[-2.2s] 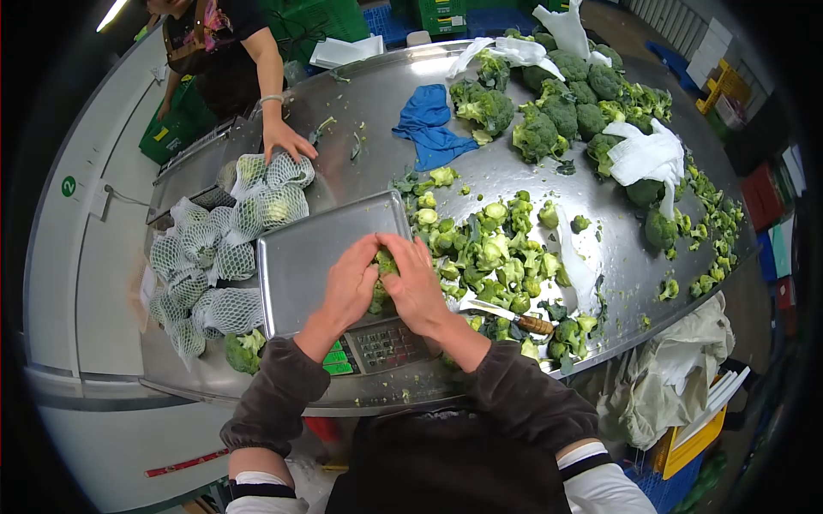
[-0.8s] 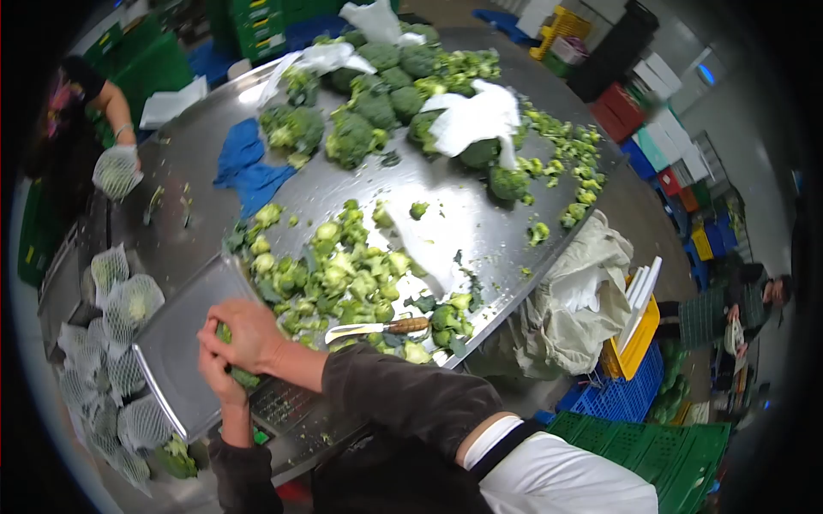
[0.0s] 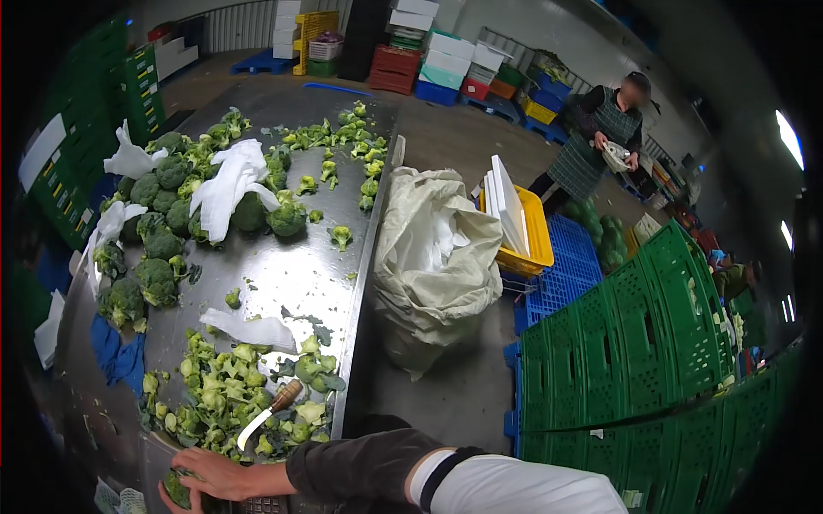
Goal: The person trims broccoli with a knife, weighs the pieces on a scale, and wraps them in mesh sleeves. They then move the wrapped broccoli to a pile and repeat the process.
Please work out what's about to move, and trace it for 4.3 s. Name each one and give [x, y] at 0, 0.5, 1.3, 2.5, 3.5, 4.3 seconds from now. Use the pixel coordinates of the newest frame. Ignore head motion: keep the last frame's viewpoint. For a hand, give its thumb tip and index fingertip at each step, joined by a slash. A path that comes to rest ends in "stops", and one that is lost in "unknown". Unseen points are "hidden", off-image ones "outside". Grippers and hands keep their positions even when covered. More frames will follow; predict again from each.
broccoli head: [180, 487] [187, 490] [179, 508] [179, 508] [179, 508] outside
white foam mesh sleeve: [251, 330] [251, 330] [227, 313] [281, 490] outside outside
left hand: [192, 484]/[162, 482] [194, 489]/[159, 486] [182, 507]/[141, 513] [234, 492]/[224, 484] outside outside
right hand: [186, 481]/[179, 467] [199, 488]/[184, 471] [261, 340]/[254, 323] [213, 474]/[212, 472] [170, 486]/[165, 482] [220, 505]/[222, 505]

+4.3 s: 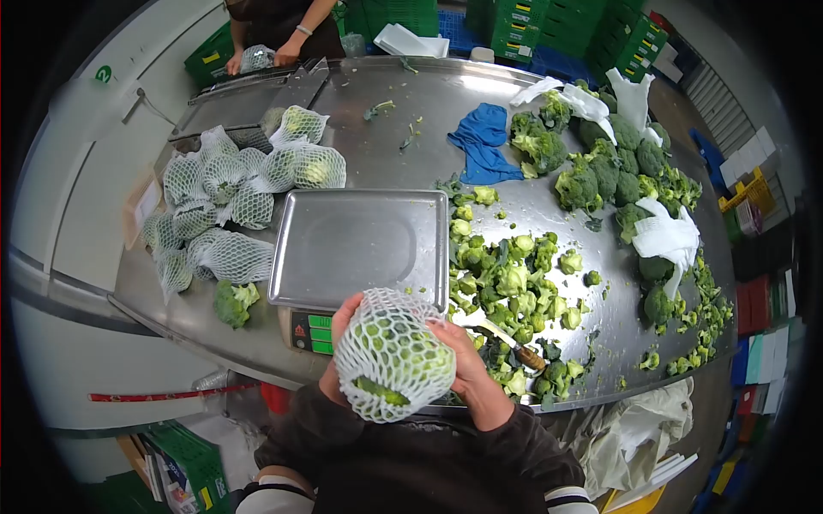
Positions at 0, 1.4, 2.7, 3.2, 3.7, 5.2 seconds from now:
broccoli head: [393, 360] [232, 94] [224, 89] stops
white foam mesh sleeve: [393, 353] [233, 92] [250, 69] stops
broccoli head: [580, 185] [580, 185] [562, 207] [420, 254] [380, 257] [535, 291]
knife with wooden handle: [507, 339] [507, 339] [507, 339] [507, 339] [529, 338] [545, 344]
left hand: [351, 296]/[385, 298] [221, 105]/[215, 95] [425, 237]/[424, 219] [402, 252]/[406, 235] [364, 259]/[332, 204] [512, 315]/[533, 258]
right hand: [431, 324]/[418, 317] [363, 255]/[362, 252] [579, 205]/[584, 208] [539, 306]/[545, 302] [530, 367]/[538, 355] [545, 352]/[551, 346]

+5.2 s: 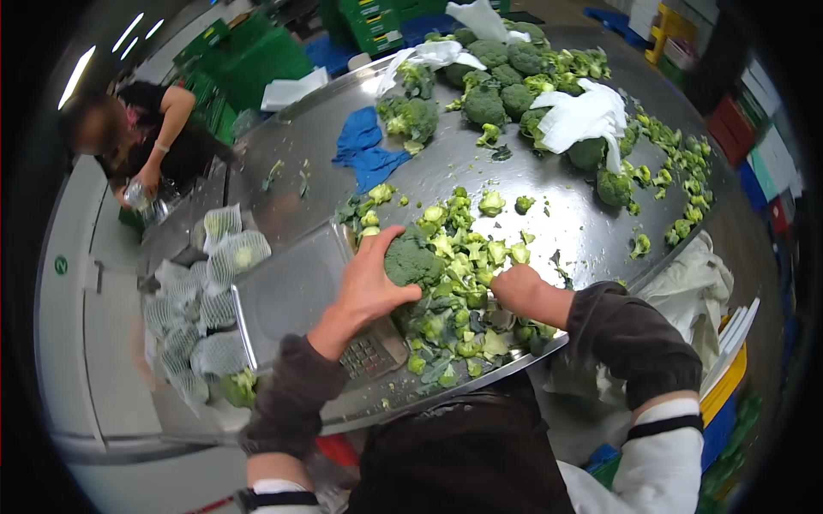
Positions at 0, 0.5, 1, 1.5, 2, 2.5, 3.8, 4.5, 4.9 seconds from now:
broccoli head: [413, 261] [354, 284] [378, 301] [385, 301] [325, 292] [288, 292] [278, 287] stops
white foam mesh sleeve: hidden hidden hidden hidden hidden [568, 119] [412, 301] [297, 383] [246, 383]
knife with wooden handle: [504, 293] [494, 291] [452, 299] [456, 291] [491, 273] stops
left hand: [408, 293]/[399, 233] [304, 289]/[343, 264] [368, 302]/[371, 281] [385, 300]/[378, 284] [328, 316]/[302, 265] [294, 308]/[259, 271] [395, 312]/[409, 305] [335, 339]/[333, 325] [301, 365]/[309, 355]
right hand: [500, 302]/[505, 293] [483, 302]/[495, 296] [481, 307]/[489, 292] [486, 294]/[489, 284] [501, 290]/[510, 277] [554, 145]/[551, 155] [465, 224]/[456, 223] [337, 300]/[334, 297] [302, 335]/[307, 342]

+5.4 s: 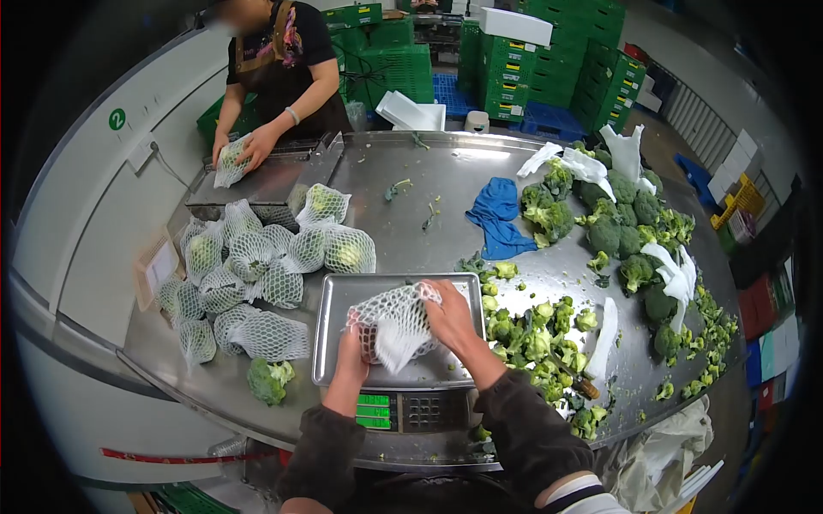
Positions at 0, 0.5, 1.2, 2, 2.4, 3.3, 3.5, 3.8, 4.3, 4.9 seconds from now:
broccoli head: [392, 328] [442, 402] [476, 375] [241, 191] [232, 167] stops
white foam mesh sleeve: [395, 324] [436, 401] [474, 373] [242, 189] [232, 167] stops
broccoli head: [548, 216] [548, 216] [548, 216] [548, 216] [548, 216] [551, 238] [505, 272] [416, 316] [389, 322] [389, 322]
white foam mesh sleeve: [603, 341] [603, 341] [603, 341] [603, 341] [603, 341] [603, 341] [603, 341] [603, 341] [559, 348] [504, 418]
left hand: [355, 321]/[369, 320] [414, 370]/[451, 364] [438, 350]/[439, 338] [229, 192]/[237, 194] [227, 176]/[218, 171] [386, 225]/[379, 198] [477, 277]/[474, 251] [423, 322]/[406, 285] [501, 377]/[486, 331] [509, 382]/[524, 384]
right hand: [430, 304]/[427, 284] [502, 349]/[467, 354] [512, 362]/[478, 360] [407, 331]/[406, 320] [426, 326]/[424, 322] [569, 239]/[560, 238] [538, 279]/[507, 277] [582, 332]/[610, 315] [564, 380]/[560, 366] [550, 360]/[543, 354]

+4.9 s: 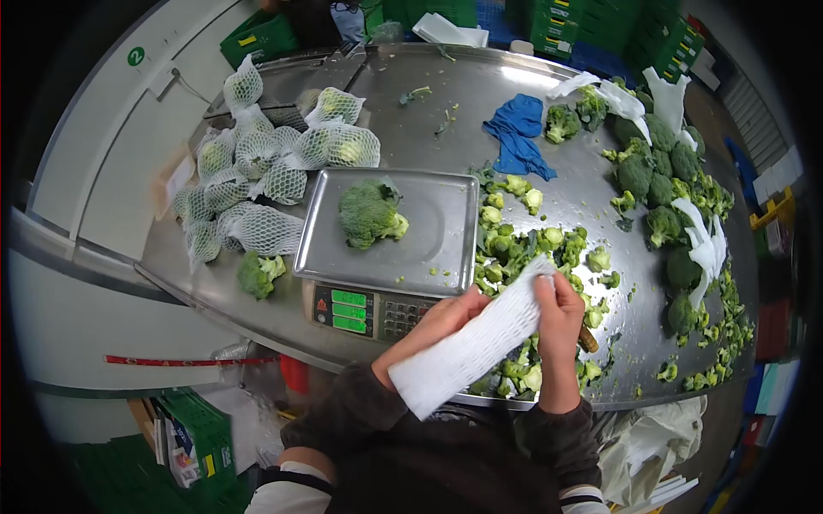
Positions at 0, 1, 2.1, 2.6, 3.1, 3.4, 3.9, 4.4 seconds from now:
broccoli head: [372, 213] [372, 213] [391, 307] [441, 313] [382, 201] [295, 130] [301, 112] [301, 112]
white foam mesh sleeve: [473, 341] [383, 352] [381, 305] [441, 313] [383, 199] [296, 129] [301, 112] [301, 112]
broccoli head: [561, 122] [561, 122] [561, 122] [561, 122] [561, 122] [561, 122] [561, 122] [542, 150]
left hand: [482, 295]/[503, 305] [373, 307]/[396, 307] [345, 260]/[384, 262] [401, 248]/[425, 253] [335, 211]/[351, 192] [282, 141]/[265, 127] [288, 136]/[275, 115] [318, 134]/[311, 107]
right hand: [536, 280]/[530, 273] [403, 293]/[386, 300] [446, 268]/[410, 271] [495, 289]/[475, 283] [412, 219]/[424, 196] [467, 175]/[479, 160] [562, 131]/[584, 117] [546, 160]/[557, 137]

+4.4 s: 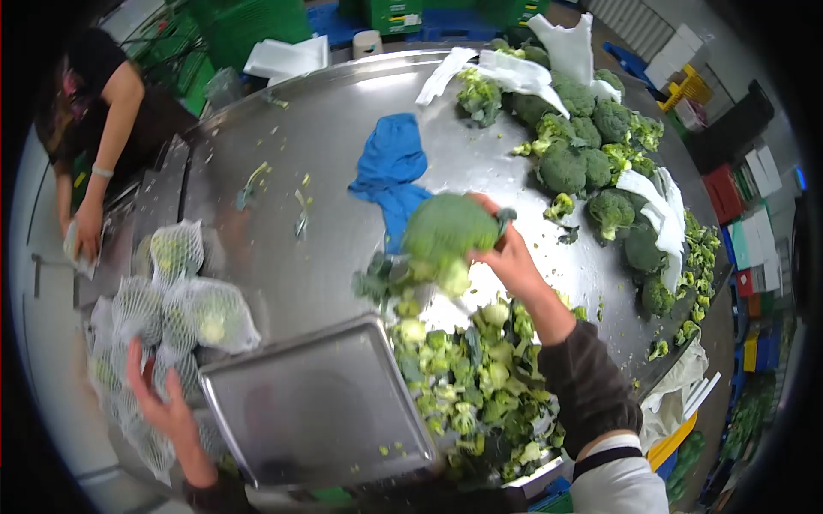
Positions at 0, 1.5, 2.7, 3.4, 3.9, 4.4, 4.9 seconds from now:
broccoli head: [450, 238] [483, 454] [312, 463] [296, 448] stops
white foam mesh sleeve: hidden hidden hidden [649, 211] [693, 215] [526, 502] [515, 510]
left hand: [164, 373]/[134, 347] [468, 479]/[476, 446] [336, 485]/[271, 463] outside [496, 489]/[483, 476] [521, 472]/[517, 456] [487, 484]/[494, 456]
right hand: [463, 256]/[464, 201] [643, 357]/[660, 342] [605, 366]/[623, 338] [654, 220]/[656, 214] [703, 263]/[705, 252] [565, 482]/[579, 449] [529, 463]/[520, 457]

